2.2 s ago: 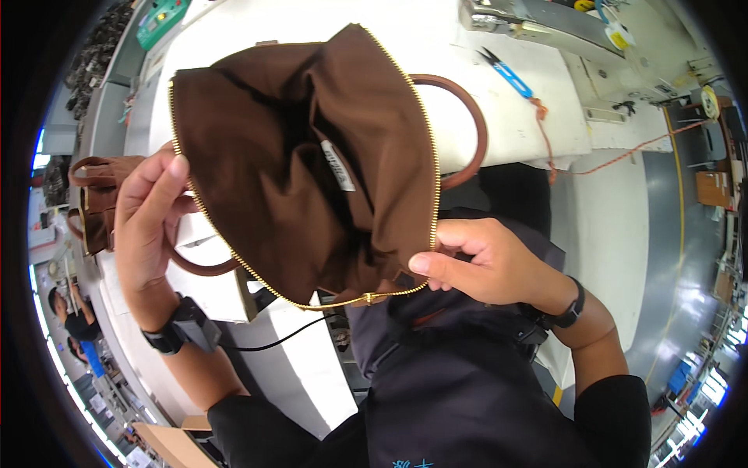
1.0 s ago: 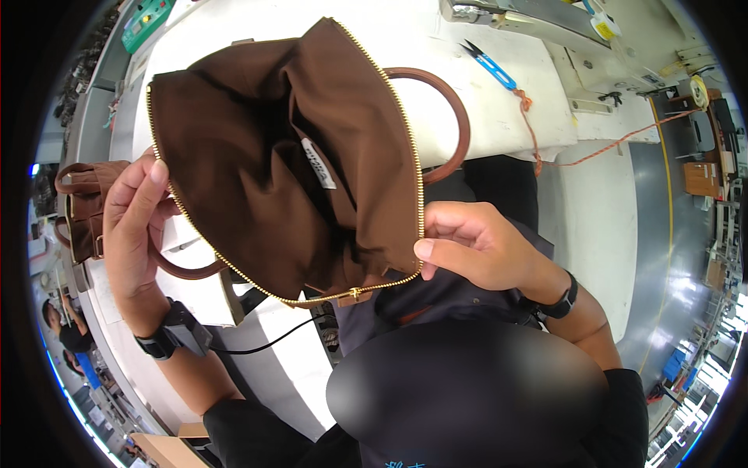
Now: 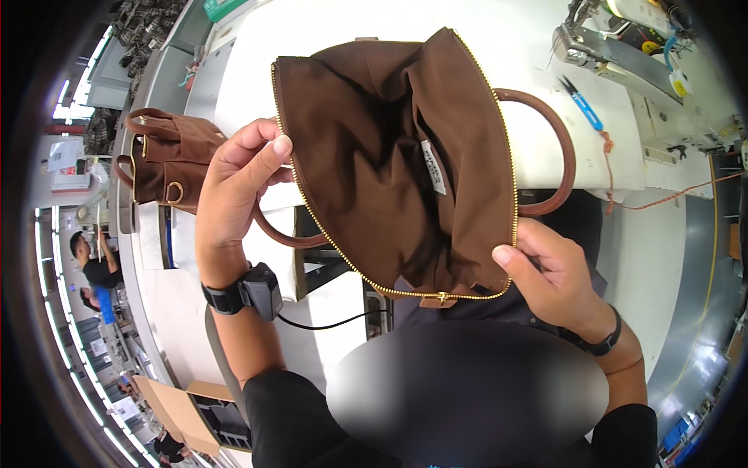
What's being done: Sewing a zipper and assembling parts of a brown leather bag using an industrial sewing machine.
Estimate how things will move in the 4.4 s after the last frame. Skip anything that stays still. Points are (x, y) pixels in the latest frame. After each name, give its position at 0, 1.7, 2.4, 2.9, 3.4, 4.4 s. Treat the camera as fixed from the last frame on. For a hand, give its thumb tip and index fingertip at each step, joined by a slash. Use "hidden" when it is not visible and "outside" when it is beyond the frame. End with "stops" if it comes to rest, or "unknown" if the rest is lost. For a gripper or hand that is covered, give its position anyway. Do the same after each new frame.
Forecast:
brown leather bag with gold zipper: (397, 170) (388, 188) (390, 183) (391, 182) (393, 179) (435, 146)
left hand: (278, 142)/(291, 137) (345, 291)/(354, 237) (365, 299)/(362, 234) (372, 298)/(366, 231) (376, 293)/(368, 226) (470, 222)/(479, 166)
right hand: (501, 252)/(487, 230) (488, 267)/(479, 235) (487, 267)/(484, 240) (490, 265)/(484, 236) (493, 262)/(484, 231) (533, 205)/(504, 172)

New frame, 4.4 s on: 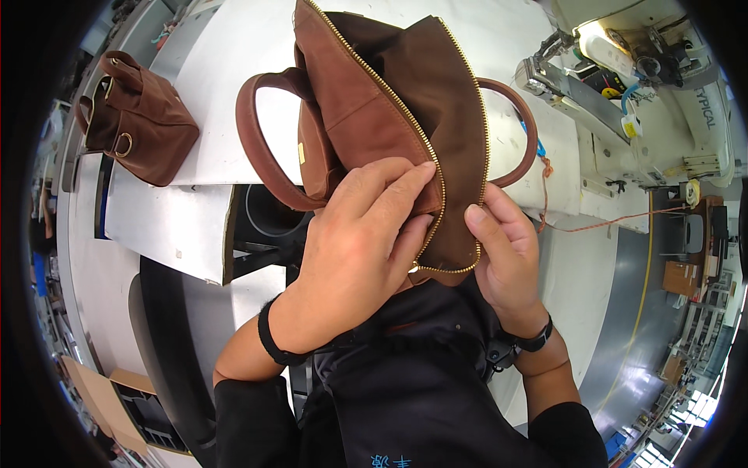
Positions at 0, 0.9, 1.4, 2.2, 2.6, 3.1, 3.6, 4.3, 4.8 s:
brown leather bag with gold zipper: (392, 140) (399, 120) (396, 140) (438, 152) (430, 134) (422, 124) (427, 118) (507, 52) (297, 17)
left hand: (411, 218)/(430, 164) (334, 189)/(291, 131) (263, 192)/(302, 165) (436, 105)/(432, 101) (367, 37)/(367, 37) outside outside (301, 201)/(192, 85) (327, 167)/(251, 112)
right hand: (475, 208)/(451, 176) (456, 236)/(440, 200) (454, 227)/(437, 203) (476, 191)/(469, 187) (479, 186)/(471, 183) (483, 181)/(474, 182) (480, 186)/(472, 187) (463, 170)/(455, 172) (296, 170)/(324, 71)

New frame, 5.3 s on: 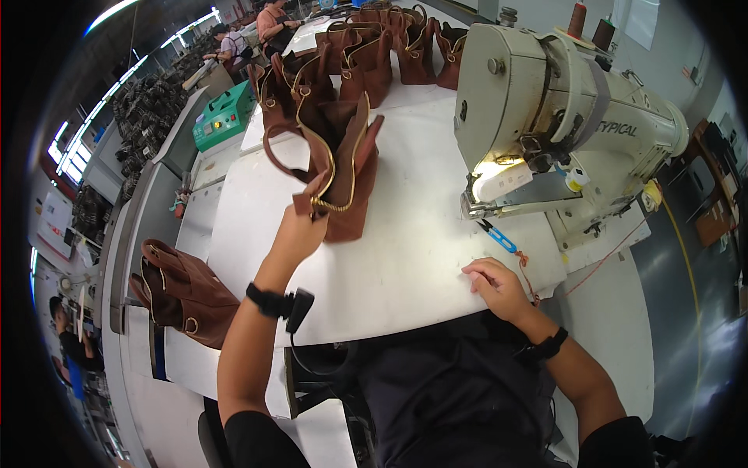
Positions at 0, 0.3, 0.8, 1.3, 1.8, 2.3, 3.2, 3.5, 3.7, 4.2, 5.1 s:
brown leather bag with gold zipper: (337, 164) (361, 114) (368, 75) (384, 88) stops
brown leather bag with gold zipper: (187, 295) (187, 295) (187, 295) (187, 295) (184, 299) (294, 260) (360, 275) (375, 276) (386, 281) (398, 305) (368, 275)
left hand: (322, 210)/(323, 172) (349, 139)/(345, 117) (384, 108)/(350, 92) (331, 252)/(306, 201) (144, 281)/(139, 256) (204, 215)/(219, 164) (278, 205)/(299, 179) (292, 222)/(308, 196) (285, 222)/(296, 191) (274, 247)/(270, 229) (305, 228)/(318, 213)
right hand: (470, 282)/(464, 271) (474, 283)/(468, 280) (475, 298)/(472, 297) (479, 279)/(476, 282) (461, 283)/(461, 284) (464, 275)/(462, 272) (442, 250)/(440, 223) (395, 244)/(410, 232) (399, 230)/(406, 225) (410, 251)/(420, 236) (536, 174)/(525, 188)

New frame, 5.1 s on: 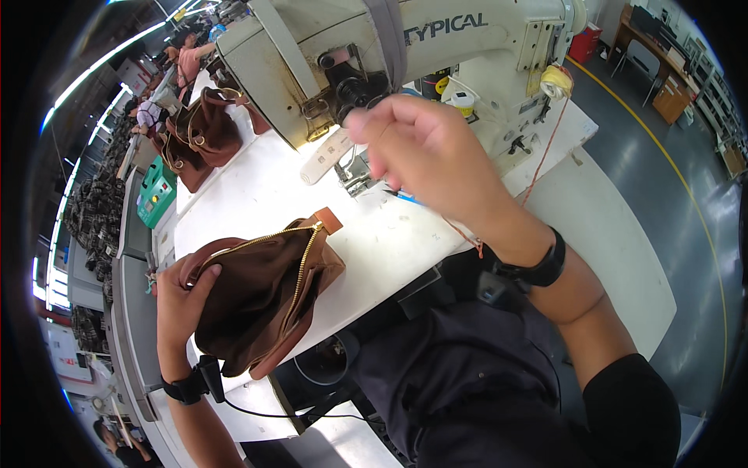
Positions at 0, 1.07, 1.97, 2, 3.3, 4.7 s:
brown leather bag with gold zipper: (267, 292) (257, 288) (264, 283) (266, 282) (278, 304) (292, 304)
left hand: (215, 270)/(222, 252) (215, 269)/(203, 233) (256, 241)/(258, 213) (255, 241)/(257, 213) (265, 248)/(271, 241) (271, 246)/(268, 233)
right hand: (354, 130)/(363, 147) (355, 104)/(393, 114) (350, 102)/(400, 118) (351, 102)/(403, 118) (310, 238)/(316, 230) (300, 235)/(309, 239)

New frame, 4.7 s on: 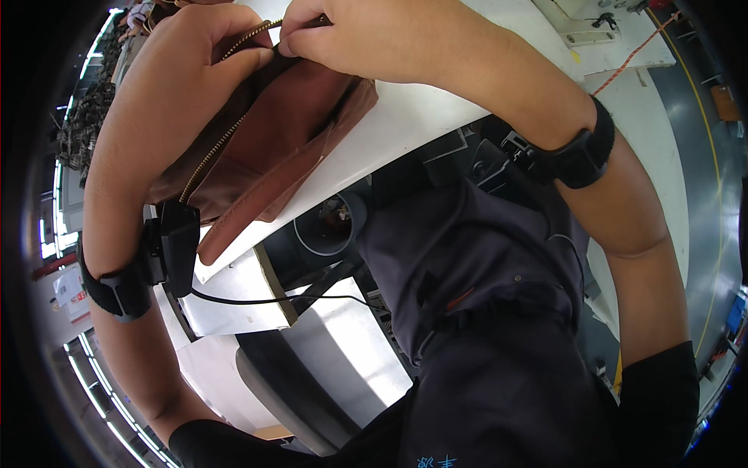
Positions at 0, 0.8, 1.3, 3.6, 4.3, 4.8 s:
brown leather bag with gold zipper: (275, 135) (269, 129) (271, 137) (250, 166) (226, 162) (241, 161)
left hand: (254, 54)/(253, 42) (250, 38)/(245, 34) (249, 37)/(239, 34) (274, 87)/(269, 68) (245, 92)/(232, 69) (366, 234)/(290, 180)
right hand: (302, 31)/(316, 43) (308, 30)/(324, 41) (314, 30)/(330, 38) (314, 60)/(321, 54) (290, 65)/(294, 59) (340, 98)/(327, 82)

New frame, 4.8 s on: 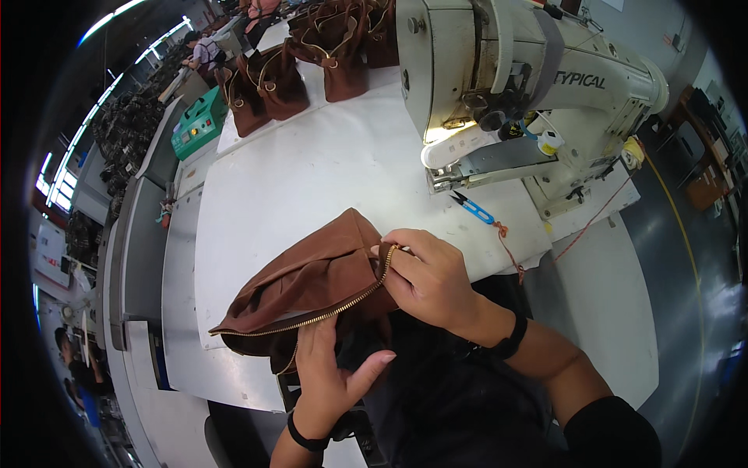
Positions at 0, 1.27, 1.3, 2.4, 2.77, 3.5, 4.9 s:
brown leather bag with gold zipper: (313, 287) (309, 233) (309, 233) (354, 131) (367, 134) (368, 179) (355, 190)
left hand: (388, 355)/(347, 311) (316, 273)/(325, 249) (315, 274)/(321, 249) (411, 130)/(410, 120) (409, 127)/(421, 110) (383, 161)/(383, 143) (401, 169)/(407, 157)
right hand: (389, 266)/(386, 255) (421, 299)/(406, 273) (424, 300)/(409, 276) (457, 157)/(453, 150) (454, 143)/(458, 143) (443, 153)/(445, 154) (454, 149)/(450, 146)

